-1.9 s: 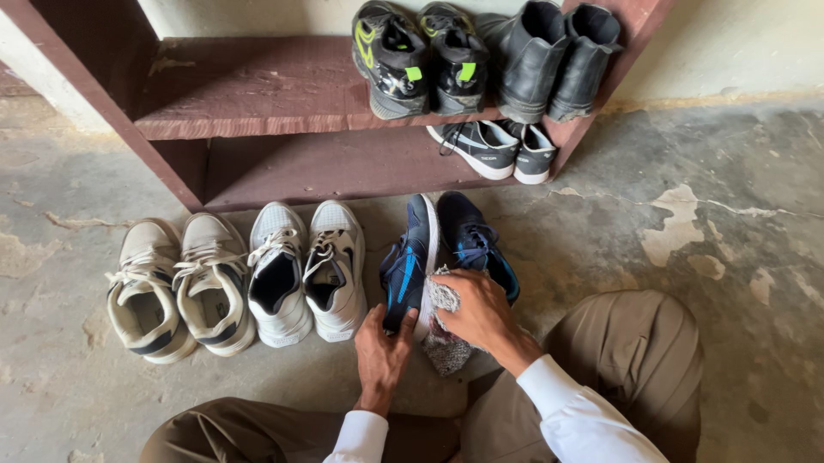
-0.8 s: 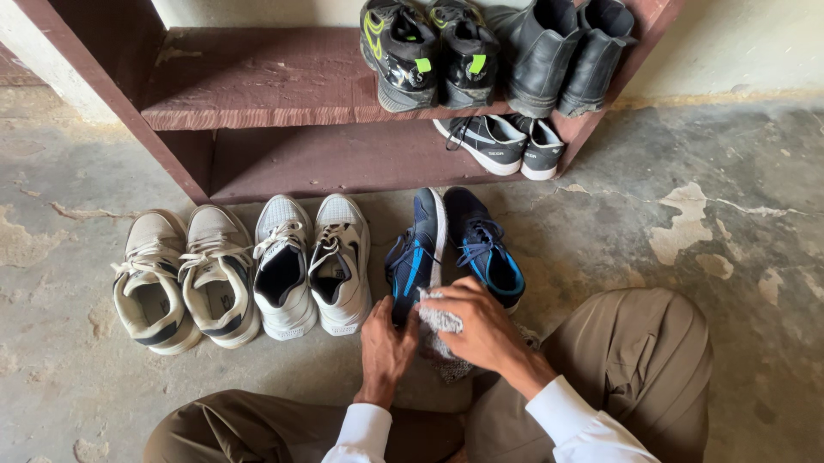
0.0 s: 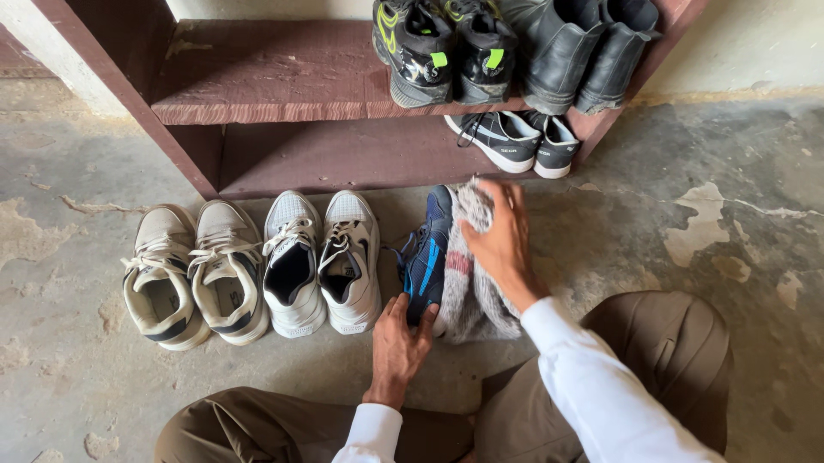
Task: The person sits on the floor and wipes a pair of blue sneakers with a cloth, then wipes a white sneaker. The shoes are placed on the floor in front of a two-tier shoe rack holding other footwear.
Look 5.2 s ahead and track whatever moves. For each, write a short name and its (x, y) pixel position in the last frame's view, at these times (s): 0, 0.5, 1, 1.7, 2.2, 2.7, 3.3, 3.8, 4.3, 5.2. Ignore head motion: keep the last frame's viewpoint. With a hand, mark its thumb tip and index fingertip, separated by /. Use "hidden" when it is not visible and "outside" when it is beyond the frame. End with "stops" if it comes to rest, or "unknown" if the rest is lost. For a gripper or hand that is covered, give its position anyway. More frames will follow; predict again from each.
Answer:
gray speckled knit cloth: (472, 277) (472, 271) (475, 272) (475, 282) (462, 314) (464, 319) (473, 275) (474, 279) (473, 289) (466, 335)
right hand: (462, 222)/(480, 183) (442, 206)/(450, 180) (459, 208)/(463, 188) (464, 226)/(470, 204) (457, 278)/(462, 255) (456, 286)/(454, 267) (443, 206)/(449, 184) (452, 217)/(456, 194) (456, 232)/(458, 203) (460, 315)/(461, 284)

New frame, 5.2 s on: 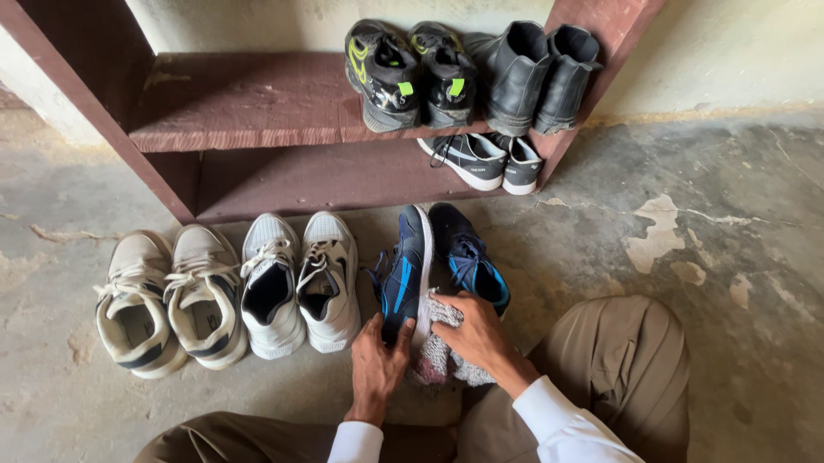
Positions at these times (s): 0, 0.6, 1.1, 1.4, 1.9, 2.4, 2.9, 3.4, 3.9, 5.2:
gray speckled knit cloth: (443, 345) (451, 286) (451, 285) (453, 288) (451, 294) (448, 311) (445, 346) (443, 360) (444, 368) (444, 279)
left hand: (411, 321)/(377, 315) (413, 319)/(380, 315) (411, 319)/(380, 312) (411, 321)/(382, 314) (411, 320)/(380, 315) (412, 320)/(380, 313) (411, 320)/(376, 314) (411, 321)/(377, 315) (410, 321)/(379, 316) (405, 310)/(385, 296)
right hand: (436, 326)/(436, 295) (448, 225)/(446, 196) (429, 217)/(419, 200) (435, 223)/(431, 206) (435, 239)/(438, 220) (433, 263)/(439, 237) (430, 319)/(435, 287) (433, 342)/(433, 304) (439, 354)/(429, 318) (417, 202)/(413, 195)

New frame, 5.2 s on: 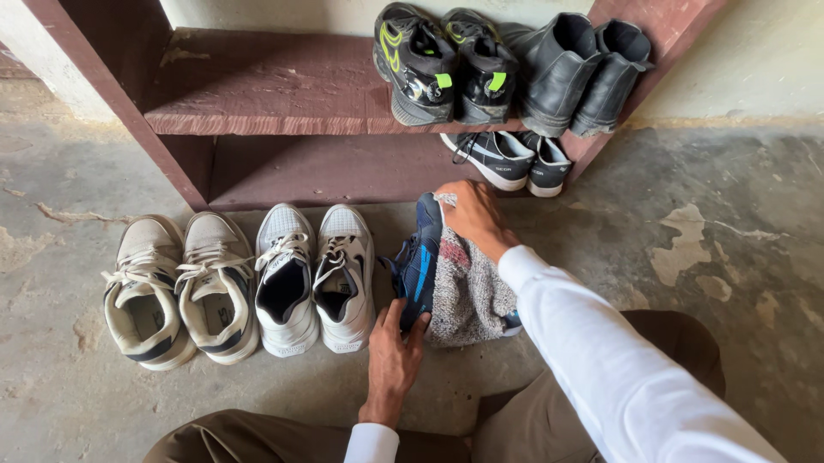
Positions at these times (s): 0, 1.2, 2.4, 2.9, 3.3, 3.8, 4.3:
gray speckled knit cloth: (465, 283) (464, 309) (459, 353) (455, 357) (456, 345) stops
left hand: (427, 315)/(404, 299) (428, 318)/(402, 304) (423, 314)/(395, 300) (413, 318)/(394, 304) (398, 324)/(398, 301) stops
right hand: (441, 201)/(437, 192) (458, 256)/(456, 236) (451, 324)/(442, 309) (443, 334)/(432, 316) (441, 297)/(436, 283) (432, 313)/(426, 300) (420, 315)/(415, 306)

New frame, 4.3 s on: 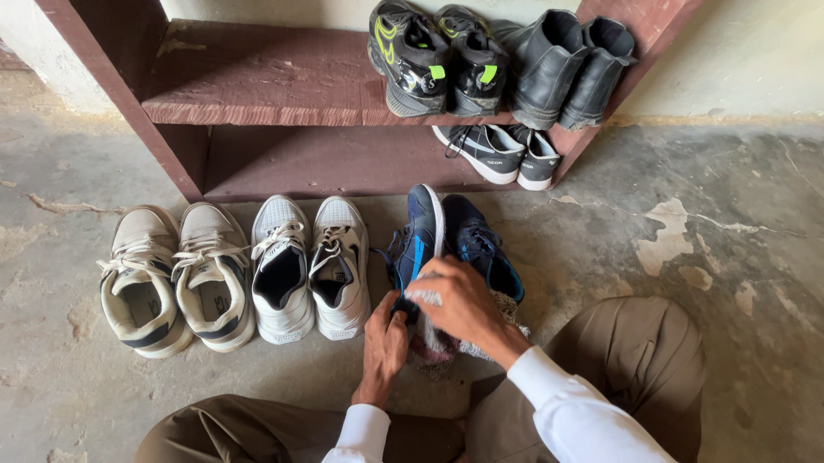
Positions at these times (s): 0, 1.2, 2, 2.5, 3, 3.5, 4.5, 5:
navy blue sneaker: (418, 252) (416, 253) (416, 253) (415, 253) (415, 253) (414, 253) (436, 242) (404, 251)
gray speckled knit cloth: (444, 331) (446, 332) (448, 333) (445, 335) (447, 335) (445, 334) (451, 352) (449, 350)
left hand: (397, 314)/(399, 295) (400, 314)/(396, 292) (400, 313)/(396, 291) (402, 313)/(398, 289) (401, 313)/(396, 289) (402, 312)/(396, 289) (433, 342)/(422, 283) (417, 326)/(398, 295)
right hand: (413, 301)/(409, 292) (420, 302)/(413, 288) (419, 301)/(415, 290) (427, 304)/(424, 281) (429, 305)/(427, 270) (428, 305)/(423, 284) (432, 280)/(465, 251) (447, 281)/(450, 267)

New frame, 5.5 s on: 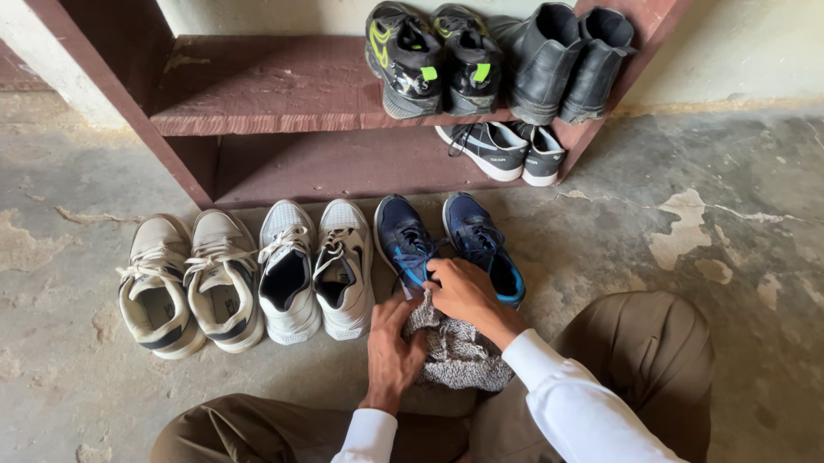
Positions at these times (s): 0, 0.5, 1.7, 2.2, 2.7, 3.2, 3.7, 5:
navy blue sneaker: (408, 250) (420, 246) (438, 244) (447, 250) (446, 254) (442, 244) (445, 254) (436, 247)
gray speckled knit cloth: (457, 349) (439, 329) (455, 341) (444, 272) (434, 248) (430, 268) (425, 267) (419, 298)
left hand: (419, 332)/(419, 294) (396, 308)/(368, 282) (445, 313)/(439, 291) (440, 212)/(437, 187) (446, 202)/(450, 177) (452, 268)/(439, 244) (438, 230)/(449, 192) (444, 288)/(430, 265)
right hand: (427, 286)/(435, 279) (447, 273)/(447, 266) (450, 261)/(456, 270) (460, 273)/(453, 271) (455, 276)/(455, 273) (461, 256)/(451, 268) (454, 269)/(457, 269) (450, 261)/(450, 265)

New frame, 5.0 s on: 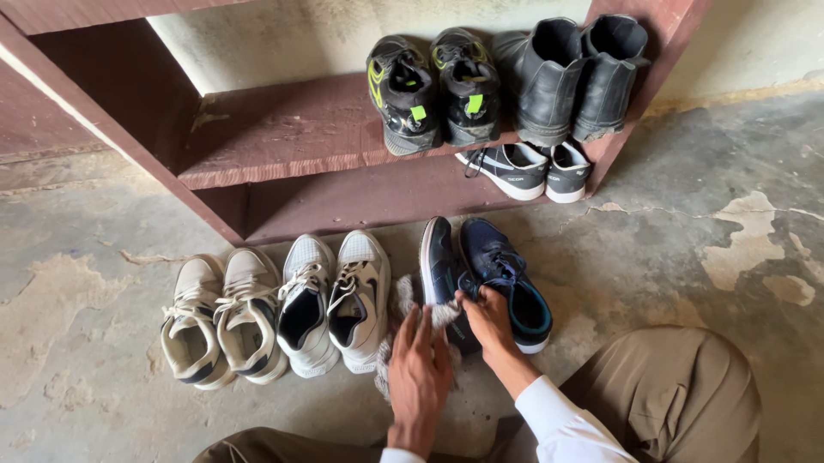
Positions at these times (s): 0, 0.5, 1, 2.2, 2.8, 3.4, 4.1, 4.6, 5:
gray speckled knit cloth: (411, 341) (413, 338) (406, 346) (398, 370) (395, 362) (393, 393) (398, 389) (394, 397) (395, 402)
left hand: (436, 331)/(423, 306) (431, 321)/(424, 294) (419, 329)/(421, 303) (428, 362)/(427, 339) (421, 306)/(416, 288) (439, 372)/(434, 351) (434, 334)/(428, 316) (432, 370)/(427, 351) (437, 379)/(434, 365)

